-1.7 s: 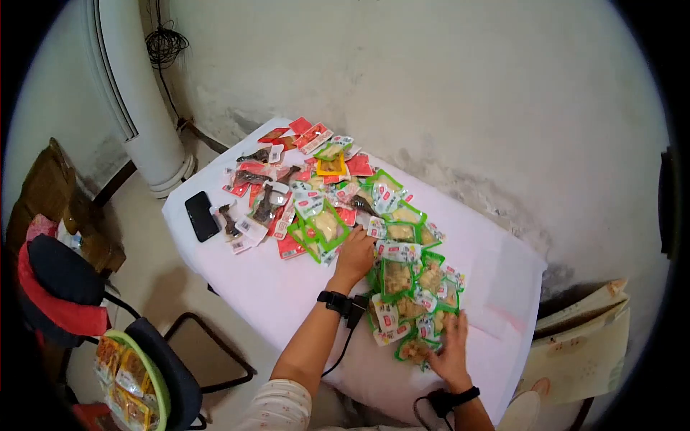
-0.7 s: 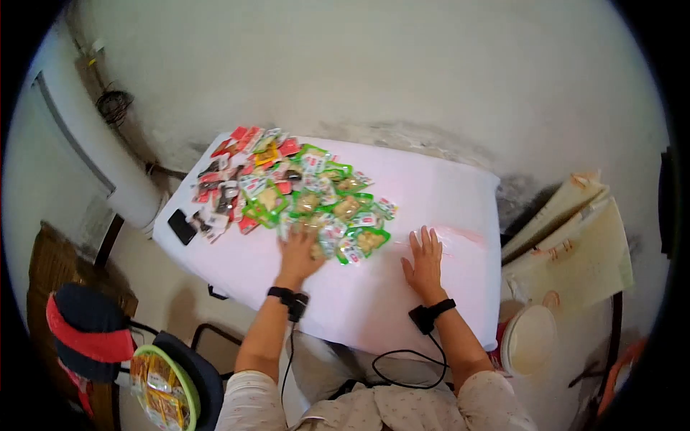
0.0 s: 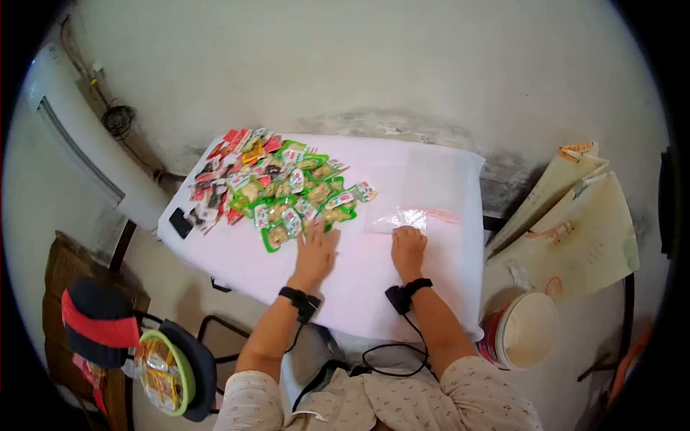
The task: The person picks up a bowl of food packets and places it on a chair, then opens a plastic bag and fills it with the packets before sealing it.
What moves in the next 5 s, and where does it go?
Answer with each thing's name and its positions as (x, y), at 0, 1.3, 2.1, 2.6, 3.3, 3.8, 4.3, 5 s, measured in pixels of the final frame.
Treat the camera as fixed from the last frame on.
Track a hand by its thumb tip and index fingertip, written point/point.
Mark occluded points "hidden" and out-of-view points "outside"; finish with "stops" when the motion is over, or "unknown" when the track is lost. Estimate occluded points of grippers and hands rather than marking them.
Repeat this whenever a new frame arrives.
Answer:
clear zip plastic bag: (399, 199) (366, 265) (377, 267) (337, 258) (366, 264) (384, 264) (383, 264) (385, 253)
left hand: (333, 249)/(335, 229) (363, 311)/(363, 309) (366, 307)/(366, 304) (347, 314)/(316, 300) (353, 306)/(356, 292) (360, 301)/(363, 288) (360, 301)/(363, 295) (365, 293)/(367, 289)
right hand: (395, 233)/(396, 231) (399, 301)/(400, 300) (394, 294)/(412, 275) (379, 288)/(374, 282) (404, 288)/(399, 277) (411, 302)/(405, 291) (409, 300)/(405, 292) (409, 291)/(409, 285)

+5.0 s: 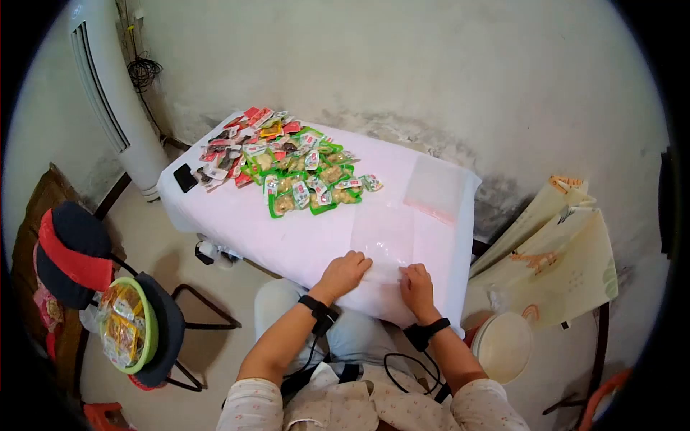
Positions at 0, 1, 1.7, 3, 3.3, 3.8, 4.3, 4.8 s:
green snack packet: hidden (363, 179) (406, 291) (394, 245) (390, 236) (386, 225) (386, 222) (386, 218)
left hand: (362, 268)/(365, 264) (364, 271)/(365, 268) (377, 267)/(375, 267) (380, 282)/(383, 278) (383, 282)/(385, 275) (379, 279)/(383, 271) stops
right hand: (403, 274)/(403, 267) (375, 167)/(377, 167) (433, 295)/(429, 294) (394, 283)/(392, 277) (406, 269)/(394, 255) (401, 247)/(392, 238) (396, 244)/(381, 244) (398, 241)/(386, 235)

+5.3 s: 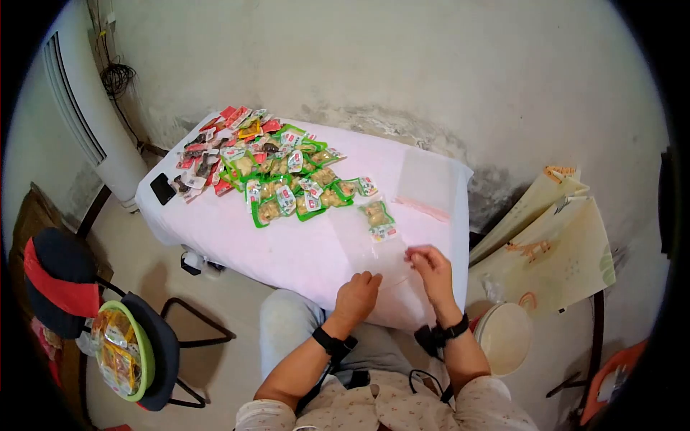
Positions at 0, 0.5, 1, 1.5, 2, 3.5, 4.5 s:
clear zip plastic bag: (372, 242) (372, 255) (358, 252) (375, 243) stops
green snack packet: hidden hidden (329, 163) (427, 296) (413, 281) (361, 241) (353, 232)
right hand: (414, 254)/(408, 249) (326, 193)/(325, 172) (341, 167)/(339, 157) (450, 290)/(444, 288) (429, 290)/(422, 285) (380, 247)/(380, 246) (377, 248)/(373, 248)

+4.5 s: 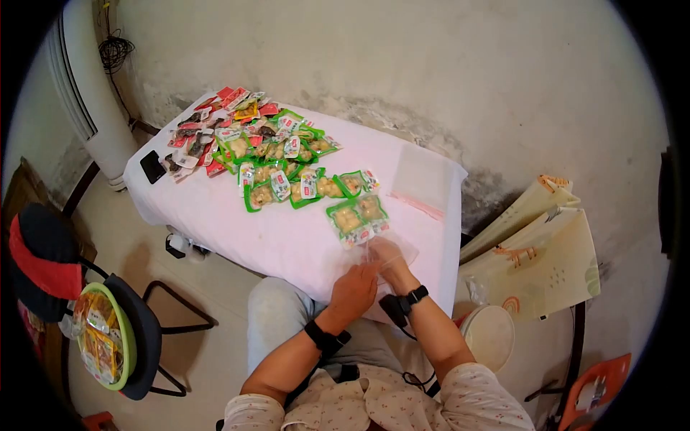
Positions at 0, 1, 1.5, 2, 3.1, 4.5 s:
clear zip plastic bag: (369, 235) (353, 253) (372, 239) (373, 239) (372, 236) (368, 234)
green snack packet: (327, 187) (312, 184) (393, 191) (407, 310) (405, 282) (370, 213)
left hand: (375, 276)/(377, 261) (369, 288)/(374, 279) (372, 279)/(370, 275) (377, 273)/(375, 270) (378, 273)/(378, 270) (378, 276)/(380, 272)
right hand: (370, 240)/(366, 240) (321, 192)/(308, 169) (402, 191)/(399, 179) (424, 289)/(420, 287) (424, 290)/(423, 290) (373, 231)/(374, 228)

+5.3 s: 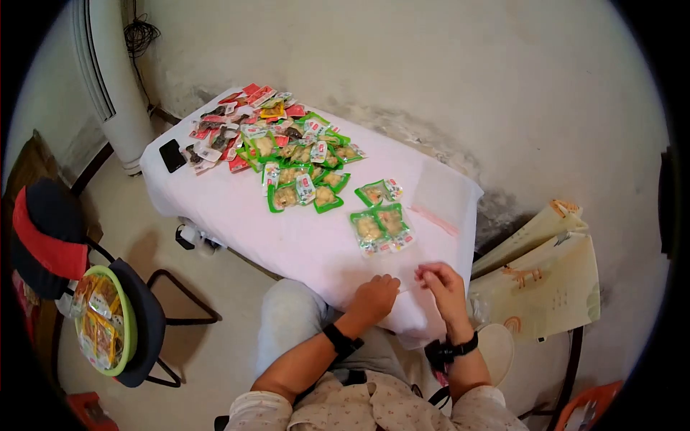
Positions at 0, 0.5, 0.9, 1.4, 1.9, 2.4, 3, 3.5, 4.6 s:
clear zip plastic bag: (388, 248) (391, 242) (380, 253) (393, 250) (396, 251) (396, 248) (392, 245) (395, 245) (400, 277)
green snack packet: (326, 197) (321, 198) (347, 206) (448, 284) (446, 287) (415, 301) (383, 240) (378, 232) hidden
left hand: (396, 291)/(396, 284) (386, 294)/(387, 289) (388, 295)/(390, 290) (387, 289)/(386, 286) (392, 285)/(392, 283) (397, 285)/(396, 281) (399, 287)/(401, 284) (396, 287)/(398, 282) (355, 287)/(356, 283)
right hand: (423, 271)/(417, 266) (328, 203)/(323, 190) (367, 193)/(368, 195) (453, 264)/(454, 260) (440, 295)/(458, 289) (423, 300)/(419, 295) (397, 250)/(397, 238) (384, 249)/(383, 239) (432, 287)/(434, 284)

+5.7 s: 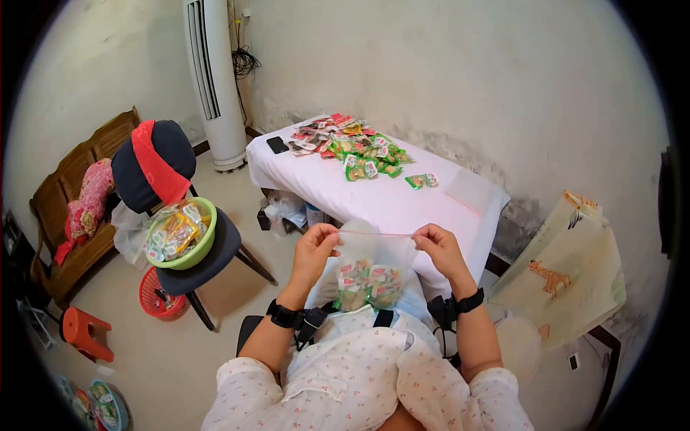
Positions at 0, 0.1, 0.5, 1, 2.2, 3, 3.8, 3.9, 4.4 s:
clear zip plastic bag: (373, 269) (373, 270) (371, 271) (363, 271) (363, 269) (356, 259) (372, 269) (372, 269) (402, 273)
left hand: (335, 232)/(337, 231) (335, 232)/(338, 230) (343, 233)/(345, 233) (340, 232)/(341, 229) (334, 226)/(337, 225) (313, 217)/(317, 217) (384, 227)/(379, 224) (387, 226)/(382, 223) (420, 241)/(418, 237)
right hand: (416, 236)/(414, 237) (416, 238)/(414, 239) (397, 235)/(398, 221) (353, 234)/(353, 231) (372, 233)/(374, 230) (398, 221)/(395, 221) (393, 226)/(391, 224) (394, 228)/(392, 225) (426, 242)/(426, 240)

